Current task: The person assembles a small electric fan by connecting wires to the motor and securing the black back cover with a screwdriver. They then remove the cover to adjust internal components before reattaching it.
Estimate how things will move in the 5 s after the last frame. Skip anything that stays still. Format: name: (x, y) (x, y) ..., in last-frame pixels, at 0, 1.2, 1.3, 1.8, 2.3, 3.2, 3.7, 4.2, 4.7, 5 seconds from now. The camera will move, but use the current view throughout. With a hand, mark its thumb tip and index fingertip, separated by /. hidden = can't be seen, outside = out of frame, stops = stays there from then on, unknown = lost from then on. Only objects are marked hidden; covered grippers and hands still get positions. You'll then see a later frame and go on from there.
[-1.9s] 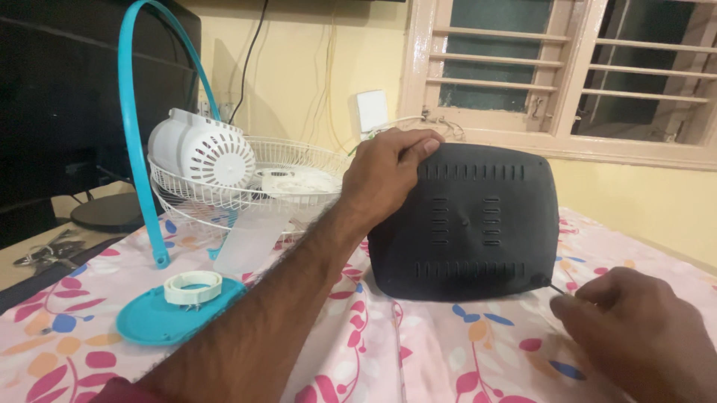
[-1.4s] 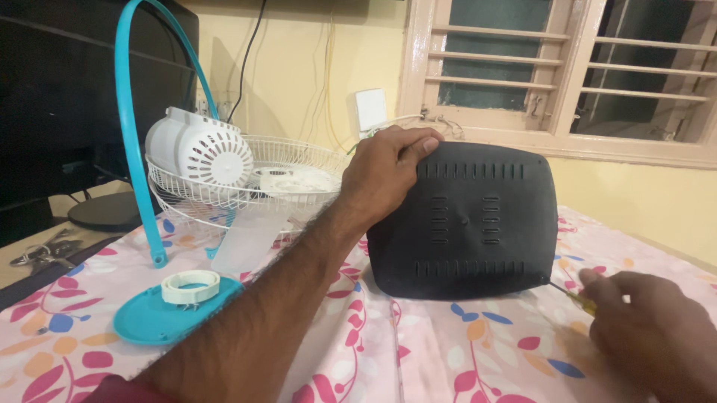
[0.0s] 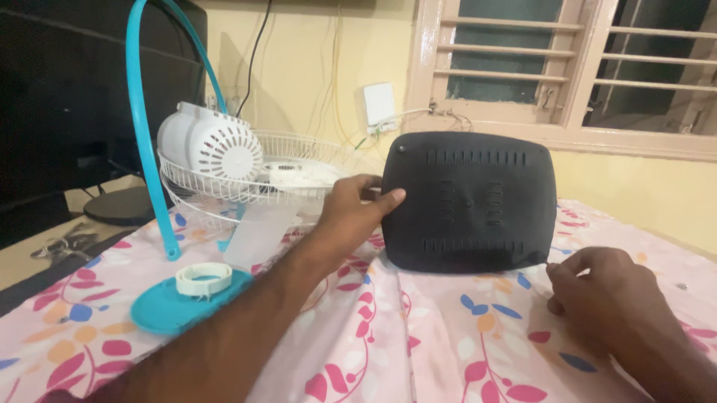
yellow-handled screwdriver: (566, 273) (567, 273) (566, 270) (562, 270) (567, 271) (569, 268) (569, 266) stops
left hand: (400, 194)/(383, 185) (385, 207)/(395, 212) (385, 208)/(396, 216) (388, 209)/(391, 224) (396, 211)/(392, 222) (393, 211)/(391, 213) stops
right hand: (555, 273)/(564, 292) (561, 272)/(574, 294) (561, 271)/(571, 289) (561, 275)/(571, 287) (552, 276)/(564, 288) (566, 272)/(575, 276) (562, 254)/(571, 285) (561, 254)/(571, 275) (564, 259)/(581, 275) (558, 283)/(558, 265)

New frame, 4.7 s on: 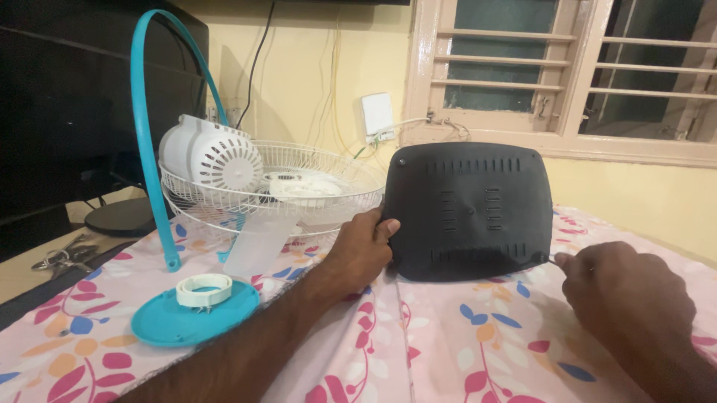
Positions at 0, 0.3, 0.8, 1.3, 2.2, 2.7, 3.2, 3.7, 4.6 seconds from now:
black and teal fan base: (468, 212) (470, 212) (469, 211) (468, 211) (456, 210) (467, 202) (487, 207) (488, 209) (468, 208)
yellow-handled screwdriver: (568, 269) (571, 272) (572, 270) (571, 268) (537, 285) (551, 265) (562, 250) (566, 260) (556, 275)
left hand: (394, 222)/(390, 225) (395, 222)/(390, 225) (395, 223)/(391, 230) (395, 222)/(392, 227) (374, 204)/(373, 211) (398, 212)/(394, 211) (451, 235)/(435, 233) (440, 238)/(431, 233) (402, 228)/(400, 223)
right hand: (566, 270)/(583, 285) (561, 294)/(560, 276) (570, 274)/(589, 270) (570, 262)/(585, 287) (527, 289)/(532, 292) (521, 265)/(538, 254) (549, 256)/(557, 249) (560, 268)/(568, 258) (542, 283)/(555, 271)

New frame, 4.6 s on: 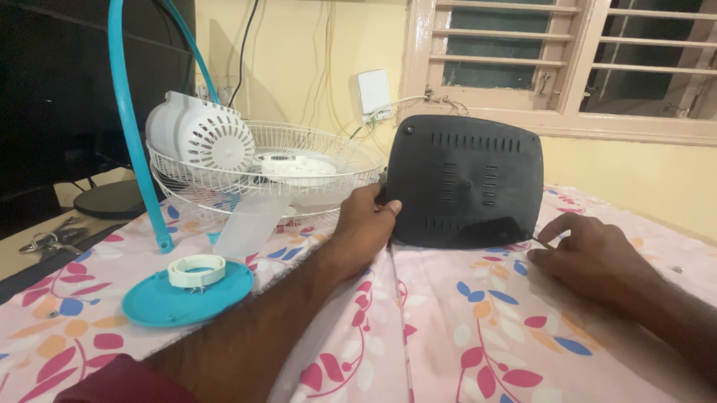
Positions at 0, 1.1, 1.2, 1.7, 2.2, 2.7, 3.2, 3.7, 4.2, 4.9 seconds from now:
black and teal fan base: (465, 182) (458, 184) (454, 182) (466, 184) (465, 182) (455, 147) (468, 148) (471, 162) (514, 185) (526, 184)
yellow-handled screwdriver: (552, 250) (595, 238) (610, 203) (580, 195) (570, 199) (593, 182) (576, 119) (521, 83) (505, 89) (526, 90)
left hand: (397, 203)/(394, 198) (401, 207)/(387, 180) (400, 208)/(387, 182) (403, 214)/(393, 173) (405, 199)/(402, 181) (399, 165)/(399, 174) (454, 215)/(454, 230) (464, 240)/(461, 252) (423, 205)/(410, 200) (463, 230)/(453, 204)
right hand: (537, 257)/(551, 246) (557, 240)/(591, 266) (552, 222)/(575, 236) (526, 235)/(573, 222) (525, 221)/(553, 216) (551, 180)/(550, 187) (522, 138)/(537, 113) (494, 122)/(486, 96) (501, 138)/(473, 113) (528, 149)/(495, 115)

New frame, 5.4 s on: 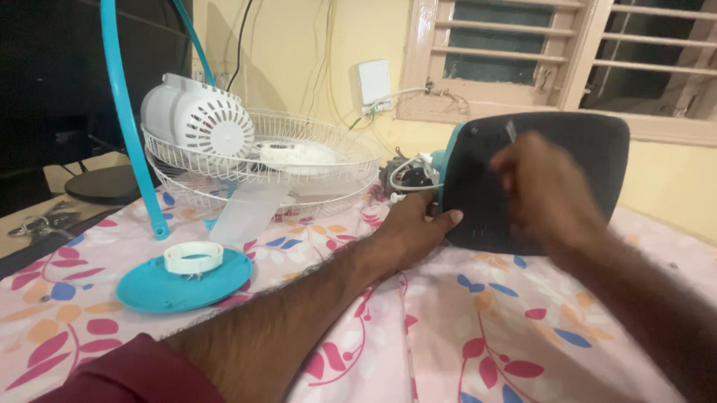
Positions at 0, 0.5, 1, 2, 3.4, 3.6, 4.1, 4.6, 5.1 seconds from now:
yellow-handled screwdriver: (516, 146) (497, 154) (515, 151) (499, 135) (482, 136) (484, 132) (488, 124) (483, 122) (483, 136)
left hand: (458, 214)/(451, 206) (453, 203)/(432, 213) (468, 181)/(443, 160) (473, 199)/(456, 162) (470, 199)/(448, 170) (470, 199)/(446, 166) (471, 198)/(446, 172) (473, 199)/(446, 170) (470, 200)/(442, 177)
right hand: (506, 176)/(500, 164) (495, 161)/(506, 153) (499, 152)/(505, 142) (491, 131)/(499, 130) (482, 141)/(497, 148) (486, 131)/(493, 134) (477, 129)/(502, 129) (471, 127)/(500, 112) (489, 115)/(511, 134)

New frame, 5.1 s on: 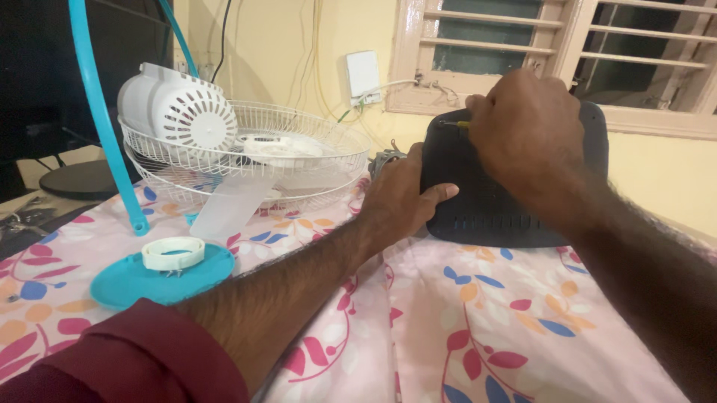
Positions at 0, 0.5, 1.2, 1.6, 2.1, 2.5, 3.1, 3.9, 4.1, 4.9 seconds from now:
yellow-handled screwdriver: (464, 124) (460, 126) (583, 136) (613, 154) (606, 154) (606, 155) (622, 196) (636, 234) (645, 213) (456, 207)
left hand: (452, 190)/(425, 168) (452, 191)/(421, 163) (446, 187)/(420, 140) (442, 187)/(422, 131) (434, 168)/(420, 129) (428, 166)/(421, 129) (439, 168)/(420, 171) (432, 182)/(421, 208) (421, 177)/(423, 201) (429, 204)/(426, 215)
right hand: (469, 103)/(492, 122) (468, 126)/(484, 128) (566, 122)/(578, 142) (556, 172)/(617, 152) (545, 185)/(611, 151) (550, 188)/(597, 170) (634, 211)/(630, 192) (609, 269)/(602, 251) (610, 221)/(610, 217) (438, 222)/(443, 218)

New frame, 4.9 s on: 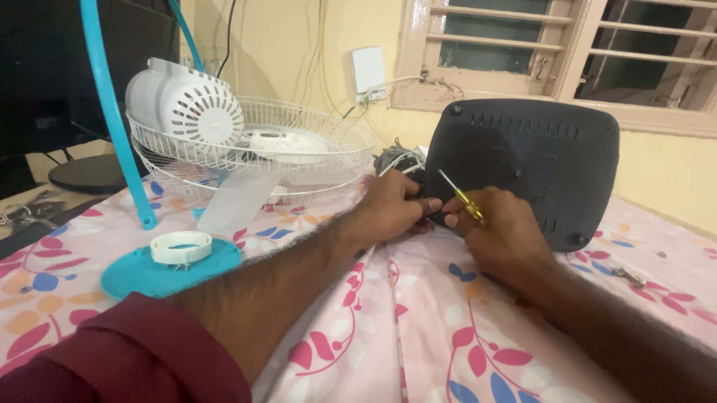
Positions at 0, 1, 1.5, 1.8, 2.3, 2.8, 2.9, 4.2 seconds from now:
yellow-handled screwdriver: (467, 203) (443, 214) (462, 199) (455, 202) (467, 192) (471, 202) (471, 224) (475, 225)
left hand: (440, 200)/(436, 210) (440, 196)/(435, 211) (434, 195)/(435, 208) (432, 198)/(433, 207) (427, 212)/(436, 200) (433, 218)/(437, 201) (434, 218)/(437, 202) (434, 206)/(439, 204)
right hand: (449, 218)/(454, 214) (449, 229)/(447, 213) (441, 212)/(449, 205) (439, 213)/(446, 212) (444, 215)/(449, 216) (474, 214)/(476, 213) (471, 232)/(472, 225) (460, 220)/(462, 219)

